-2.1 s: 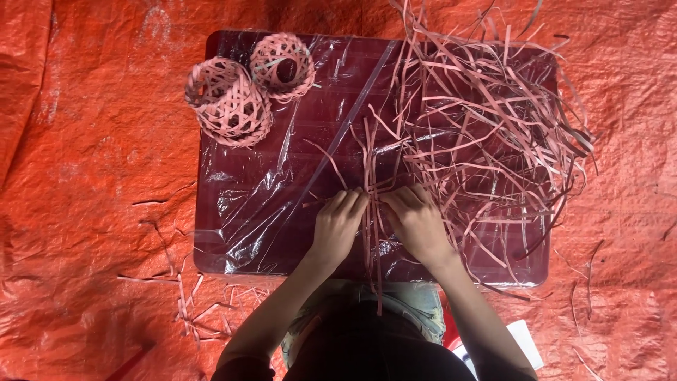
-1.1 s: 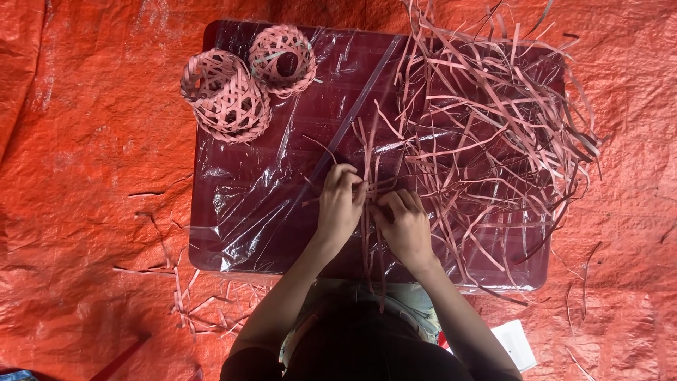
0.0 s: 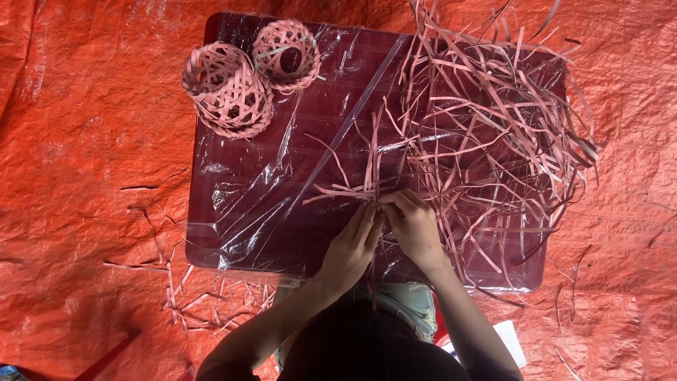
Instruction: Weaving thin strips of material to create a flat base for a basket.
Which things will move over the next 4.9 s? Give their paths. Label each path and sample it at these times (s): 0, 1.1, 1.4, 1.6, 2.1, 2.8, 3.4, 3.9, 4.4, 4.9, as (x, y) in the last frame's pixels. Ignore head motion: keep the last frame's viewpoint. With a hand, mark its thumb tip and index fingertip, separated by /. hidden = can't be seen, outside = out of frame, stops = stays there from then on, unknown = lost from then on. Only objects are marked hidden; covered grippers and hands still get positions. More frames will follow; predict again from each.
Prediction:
thin pink strip: (376, 194) (390, 199) (382, 196) (382, 197) (381, 198) (383, 199) (396, 204) (466, 200) hidden hidden
long flat pink strip: (372, 198) (382, 204) (382, 204) (382, 204) (382, 204) (382, 204) (382, 204) (382, 204) (391, 200) (408, 143)
right hand: (382, 205)/(378, 201) (435, 164)/(443, 152) (385, 194)/(389, 188) (388, 190)/(394, 191) (389, 202)/(393, 197) (394, 205)/(391, 206) (414, 206)/(408, 207) (486, 197)/(475, 206) (392, 197)/(401, 191) (424, 143)/(424, 141)

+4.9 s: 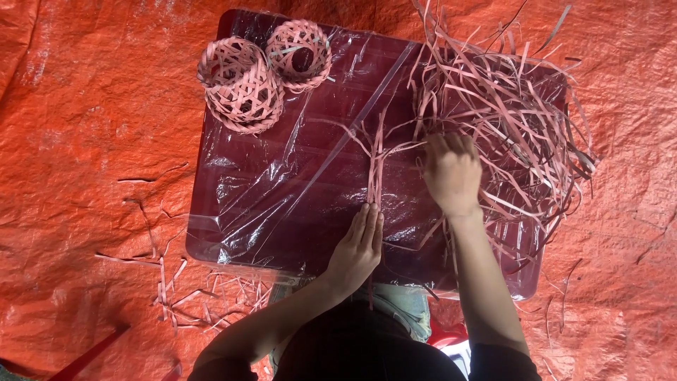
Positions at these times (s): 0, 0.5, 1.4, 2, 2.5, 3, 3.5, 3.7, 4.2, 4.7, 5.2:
long flat pink strip: (425, 143) (447, 142) (437, 125) (443, 113) (515, 191) (408, 204) (364, 165) (368, 162) (389, 165) (385, 182) (438, 176)
right hand: (430, 148)/(430, 146) (448, 150)/(436, 152) (441, 136)/(431, 134) (443, 116)/(437, 115) (557, 198)/(573, 186) (455, 216)/(451, 195) (386, 166)/(380, 164) (385, 160)/(378, 159) (401, 164)/(394, 165) (390, 179)/(386, 179) (403, 172)/(399, 169)

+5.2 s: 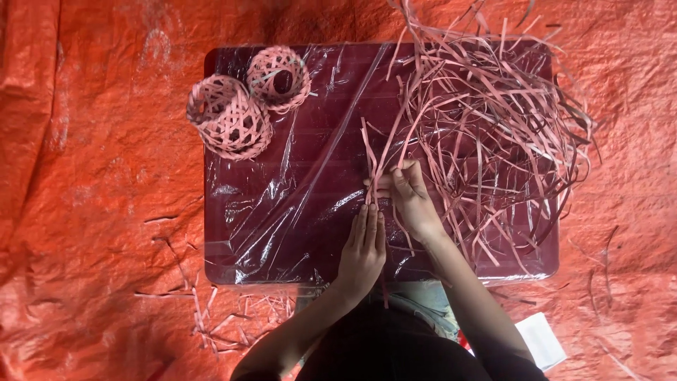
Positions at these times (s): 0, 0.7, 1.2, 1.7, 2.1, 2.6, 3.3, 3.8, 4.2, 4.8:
long flat pink strip: (400, 166) (369, 181) (386, 179) (379, 165) (366, 187) (379, 203) (390, 197) (388, 205) stops
right hand: (397, 168)/(394, 166) (364, 182)/(366, 179) (360, 182)/(369, 181) (378, 171)/(369, 175) (370, 185)/(360, 184) (381, 199)/(382, 203) (400, 196)/(397, 202) (394, 208)/(393, 205) (472, 161)/(481, 154) (472, 204)/(477, 200)

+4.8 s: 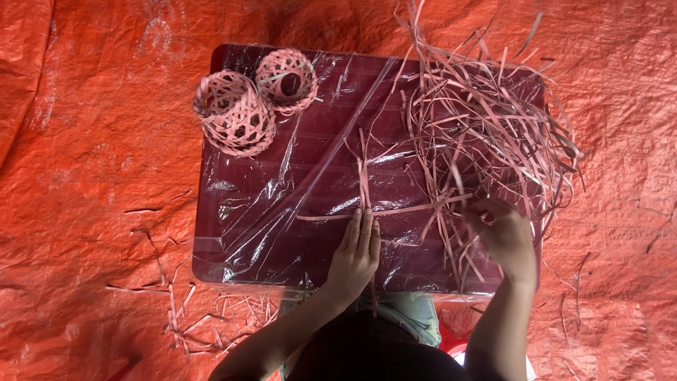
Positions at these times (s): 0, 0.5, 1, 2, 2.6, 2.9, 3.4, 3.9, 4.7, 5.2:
long flat pink strip: (465, 203) (515, 192) (371, 180) (369, 158) (364, 164) (360, 165) (367, 160) (347, 182) (369, 206) (373, 209)
right hand: (463, 218)/(468, 215) (523, 205)/(524, 196) (372, 191)/(364, 186) (370, 161)/(366, 159) (361, 172)/(359, 171) (358, 172)/(355, 172) (370, 164)/(367, 165) (351, 184)/(346, 185) (372, 204)/(374, 202) (378, 208)/(376, 210)

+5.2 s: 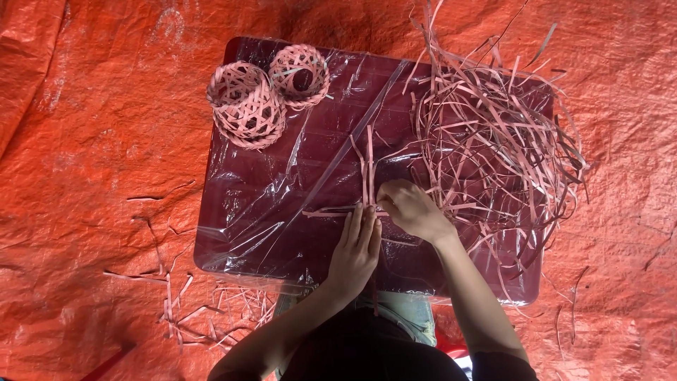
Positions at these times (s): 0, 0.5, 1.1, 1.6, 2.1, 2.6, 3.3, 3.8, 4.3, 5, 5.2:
left hand: (372, 233)/(378, 220) (371, 232)/(379, 222) (372, 232)/(382, 221) (369, 231)/(382, 219) (369, 230)/(382, 220) (370, 231)/(382, 221) (371, 227)/(382, 218) (385, 231)/(377, 212) (360, 217)/(366, 209) (366, 217)/(368, 213) (375, 222)/(369, 213)
right hand: (384, 205)/(382, 207) (382, 204)/(384, 205) (382, 207)/(383, 211) (374, 203)/(377, 194) (367, 198)/(377, 182) (374, 200)/(380, 187) (381, 203)/(382, 205) (380, 210)/(377, 208) (378, 210)/(379, 206) (381, 209)/(379, 210) (383, 206)/(378, 207)

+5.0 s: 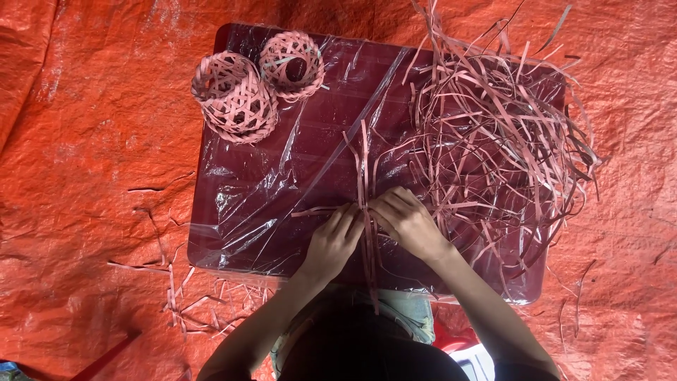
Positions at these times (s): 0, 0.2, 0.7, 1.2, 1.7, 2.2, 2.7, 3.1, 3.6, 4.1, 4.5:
long flat pink strip: hidden hidden hidden hidden hidden hidden hidden hidden (482, 136) (552, 133) (488, 138)
left hand: (359, 219)/(362, 215) (368, 224)/(363, 215) (369, 225)/(360, 217) (351, 212)/(359, 209) (346, 222)/(359, 212) (354, 212)/(362, 211) (366, 223)/(369, 210) stops
right hand: (374, 211)/(373, 212) (376, 209)/(372, 209) (378, 209)/(368, 204) (372, 210)/(372, 207) (375, 212)/(372, 210) (376, 210)/(373, 209) (382, 210)/(374, 205) (454, 159)/(450, 150) (476, 149)/(474, 144) (564, 139)/(564, 139) (497, 169)/(489, 153)

